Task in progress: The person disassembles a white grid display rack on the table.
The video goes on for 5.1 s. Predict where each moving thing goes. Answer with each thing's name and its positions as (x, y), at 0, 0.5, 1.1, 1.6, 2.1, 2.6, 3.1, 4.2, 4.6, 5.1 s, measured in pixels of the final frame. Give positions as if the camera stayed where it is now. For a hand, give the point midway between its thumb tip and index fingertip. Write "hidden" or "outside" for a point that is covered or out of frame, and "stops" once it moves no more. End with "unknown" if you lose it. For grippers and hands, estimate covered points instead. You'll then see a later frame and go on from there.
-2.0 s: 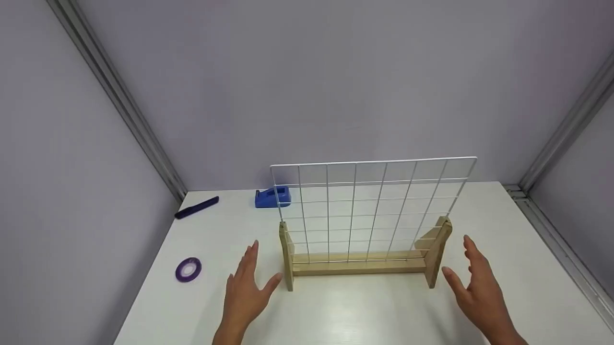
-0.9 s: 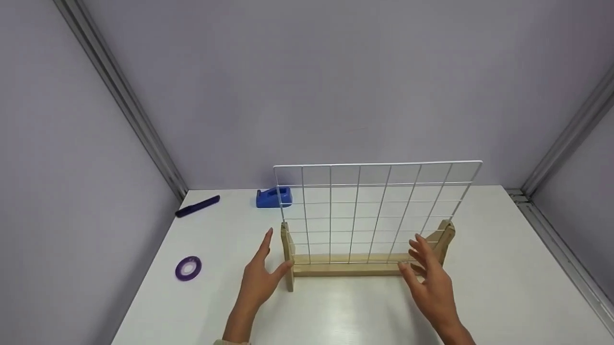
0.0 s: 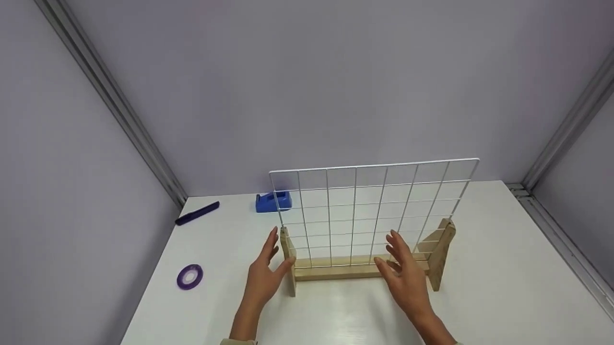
white wire grid panel: (367, 217) (367, 217) (367, 217) (367, 217) (368, 216) (368, 216) (369, 216) (369, 209) (370, 206) (371, 200)
right hand: (382, 242) (371, 235) (365, 231) (363, 228) (363, 226) (363, 226) (364, 226) (366, 219) (366, 216) (368, 210)

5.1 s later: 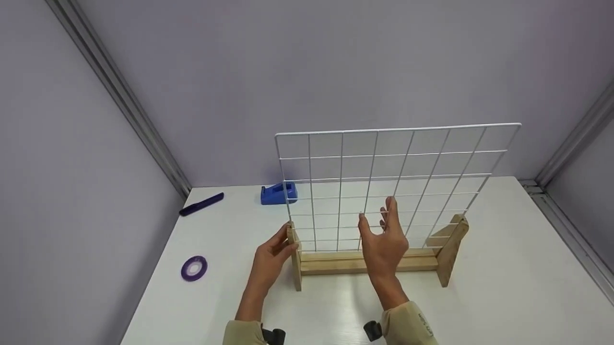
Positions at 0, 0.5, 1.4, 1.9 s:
white wire grid panel: (382, 195) (381, 189) (386, 177) (386, 171)
right hand: (378, 205) (376, 201) (379, 190) (378, 184)

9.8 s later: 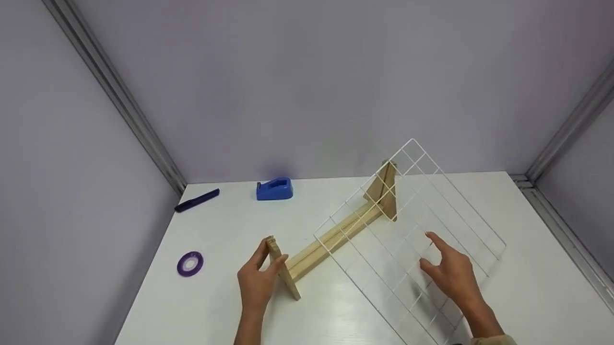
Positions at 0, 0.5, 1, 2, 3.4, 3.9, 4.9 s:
white wire grid panel: (416, 236) (422, 242) (423, 247) (425, 258) (425, 272) stops
right hand: (424, 244) (429, 251) (432, 256) (433, 267) (434, 280) (432, 282) (430, 285)

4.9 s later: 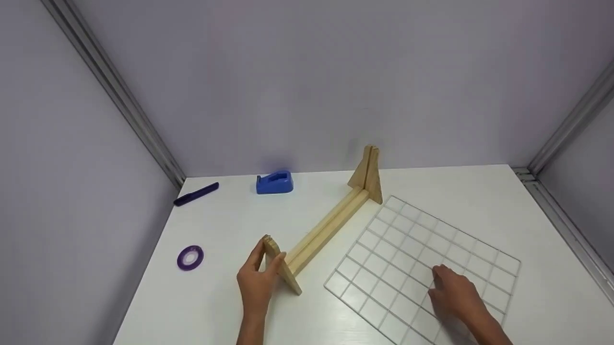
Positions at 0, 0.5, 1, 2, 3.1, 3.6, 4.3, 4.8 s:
wooden rack stand: (332, 225) (332, 225) (332, 226) (331, 227) (329, 229) (326, 229) (320, 226) (319, 227)
left hand: (275, 243) (280, 247) (284, 250) (283, 258) (286, 267) (284, 271) (286, 272) (289, 274)
right hand: (430, 278) (420, 267) (405, 264) (412, 274) (413, 270) (414, 268) stops

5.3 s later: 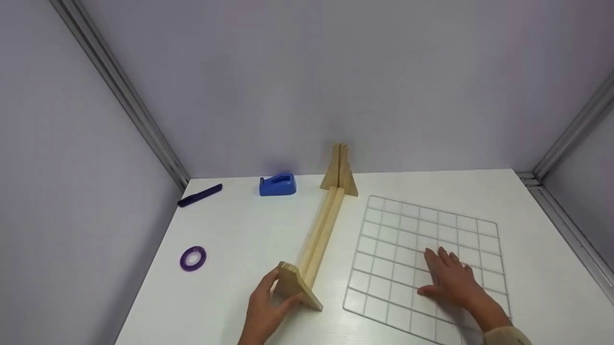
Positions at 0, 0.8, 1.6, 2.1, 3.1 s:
white wire grid panel: (427, 265) (428, 265) (430, 262) (428, 256) (424, 250)
left hand: (294, 275) (303, 279) (310, 285) (317, 294) (327, 296)
right hand: (420, 266) (410, 276) (413, 273) (414, 270) (416, 264)

